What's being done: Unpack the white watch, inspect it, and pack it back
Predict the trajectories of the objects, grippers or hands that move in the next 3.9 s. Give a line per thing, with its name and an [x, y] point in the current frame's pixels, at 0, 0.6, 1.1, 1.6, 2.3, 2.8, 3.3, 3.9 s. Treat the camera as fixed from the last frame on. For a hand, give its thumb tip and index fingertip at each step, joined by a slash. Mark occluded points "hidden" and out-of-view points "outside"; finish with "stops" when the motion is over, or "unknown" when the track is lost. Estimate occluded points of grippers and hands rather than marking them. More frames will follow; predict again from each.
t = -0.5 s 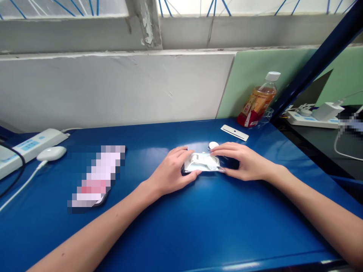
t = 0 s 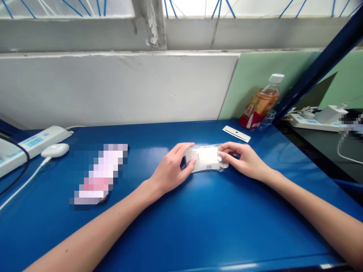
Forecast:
clear plastic pouch with white card and round tag: [205, 158] [204, 161] [204, 165] [205, 166] [205, 166] [202, 164] [201, 165] [197, 160]
left hand: [193, 160]/[194, 144] [201, 171]/[197, 152] [202, 177]/[200, 154] [203, 175]/[202, 157] [203, 174]/[202, 157] [196, 172]/[197, 155] [202, 177]/[197, 153] [200, 168]/[195, 153]
right hand: [218, 155]/[218, 155] [216, 171]/[210, 151] [214, 167]/[209, 154] [219, 163]/[207, 159] [219, 164]/[205, 160] [223, 160]/[210, 157] [217, 169]/[210, 157] [223, 160]/[217, 155]

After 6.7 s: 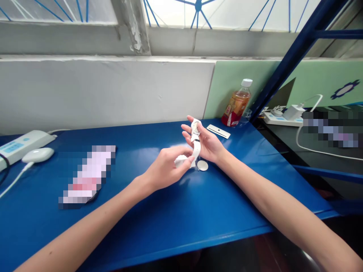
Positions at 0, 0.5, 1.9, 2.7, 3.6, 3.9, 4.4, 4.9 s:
white wristwatch: [196, 131] [193, 134] [193, 131] [196, 135] [195, 133] [199, 131] [197, 138] [192, 143]
left hand: [193, 158]/[196, 157] [197, 153]/[206, 162] [196, 153]/[203, 159] [204, 161]/[209, 165] [202, 161]/[208, 163] [194, 153]/[206, 158] [198, 156]/[201, 152] [202, 157]/[205, 162]
right hand: [196, 124]/[188, 118] [194, 126]/[179, 129] [197, 127]/[181, 130] [191, 131]/[178, 131] [200, 122]/[177, 132] [202, 119]/[192, 124] [194, 130]/[185, 136] [196, 124]/[177, 133]

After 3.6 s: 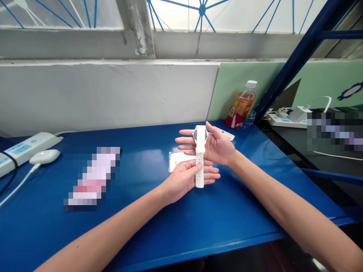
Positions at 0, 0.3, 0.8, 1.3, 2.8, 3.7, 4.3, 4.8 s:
clear plastic pouch with white card and round tag: [180, 160] [180, 160] [180, 160] [180, 160] [180, 160] [194, 163] [191, 163] [190, 162]
white wristwatch: [200, 135] [204, 133] [202, 140] [197, 145] [198, 146] [203, 154] stops
left hand: [208, 163]/[213, 165] [199, 155]/[211, 160] [203, 158]/[206, 154] [208, 159]/[210, 165] [204, 158]/[206, 164] [194, 163]/[197, 148] [196, 170]/[195, 152] [197, 169]/[194, 152]
right hand: [204, 123]/[182, 133] [207, 120]/[197, 126] [200, 132]/[190, 138] [201, 125]/[182, 135] [207, 122]/[184, 132] [202, 150]/[199, 150] [211, 146]/[210, 150] [209, 161]/[202, 157]

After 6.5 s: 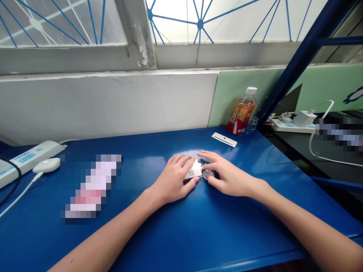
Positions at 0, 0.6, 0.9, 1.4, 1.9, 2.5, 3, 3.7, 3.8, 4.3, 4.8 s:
clear plastic pouch with white card and round tag: [193, 169] [196, 170] [195, 170] [195, 170] [195, 170] [195, 171] [195, 171] [194, 169] [194, 164] [202, 172] [202, 175]
left hand: [198, 178]/[197, 161] [199, 178]/[199, 161] [199, 178]/[197, 159] [199, 178]/[196, 159] [199, 178]/[196, 160] [200, 181]/[197, 159] [200, 181]/[196, 160] [192, 177]/[195, 155] [184, 170]/[191, 151] [193, 178]/[189, 150] [199, 187]/[197, 161]
right hand: [209, 177]/[200, 176] [215, 162]/[209, 168] [205, 171]/[200, 169] [205, 176]/[200, 168] [207, 181]/[198, 166] [205, 178]/[198, 174] [206, 163]/[199, 163] [208, 164]/[203, 164] [209, 162]/[205, 161] [207, 153]/[206, 157] [205, 157]/[204, 160]

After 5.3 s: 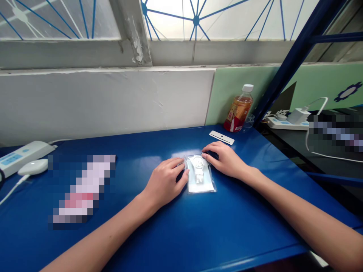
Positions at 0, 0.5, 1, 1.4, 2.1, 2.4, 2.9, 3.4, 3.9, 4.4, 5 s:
clear plastic pouch with white card and round tag: [200, 175] [198, 174] [198, 173] [198, 173] [198, 172] [198, 172] [196, 167] [196, 167] [196, 169] [195, 168] [193, 159]
left hand: [188, 171]/[189, 167] [196, 189]/[190, 152] [193, 191]/[187, 155] [192, 189]/[188, 155] [193, 192]/[187, 155] [190, 187]/[187, 154] [190, 180]/[185, 160] [188, 178]/[185, 158] [192, 183]/[185, 160] [190, 180]/[188, 159] [182, 166]/[184, 155]
right hand: [204, 155]/[202, 155] [207, 186]/[195, 153] [210, 189]/[198, 153] [213, 190]/[200, 150] [213, 190]/[200, 150] [208, 173]/[202, 154] [209, 166]/[205, 150] [213, 180]/[205, 156] [213, 182]/[206, 157] [213, 179]/[203, 157] [210, 162]/[203, 159]

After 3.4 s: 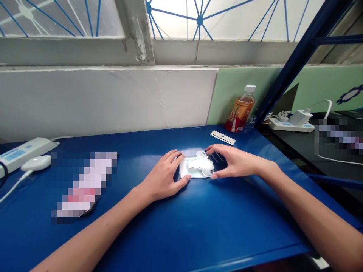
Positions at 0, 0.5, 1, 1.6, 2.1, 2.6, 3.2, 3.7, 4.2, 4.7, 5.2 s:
clear plastic pouch with white card and round tag: [197, 166] [197, 168] [196, 167] [194, 158] [198, 167] [198, 169] [198, 168] [198, 168] [197, 169] [197, 169] [196, 171]
left hand: [189, 177]/[186, 158] [193, 182]/[186, 159] [191, 179]/[190, 158] [183, 165]/[186, 154] [191, 179]/[187, 155] [191, 183]/[186, 157] [191, 181]/[186, 157] [192, 181]/[188, 155] [191, 180]/[189, 158] [189, 181]/[190, 162] [186, 183]/[188, 163]
right hand: [214, 179]/[206, 156] [214, 182]/[207, 157] [214, 178]/[205, 157] [211, 161]/[204, 159] [209, 161]/[204, 156] [215, 186]/[202, 154] [213, 184]/[202, 154] [209, 179]/[202, 154] [206, 167]/[198, 158] [209, 166]/[197, 156] [211, 166]/[199, 158]

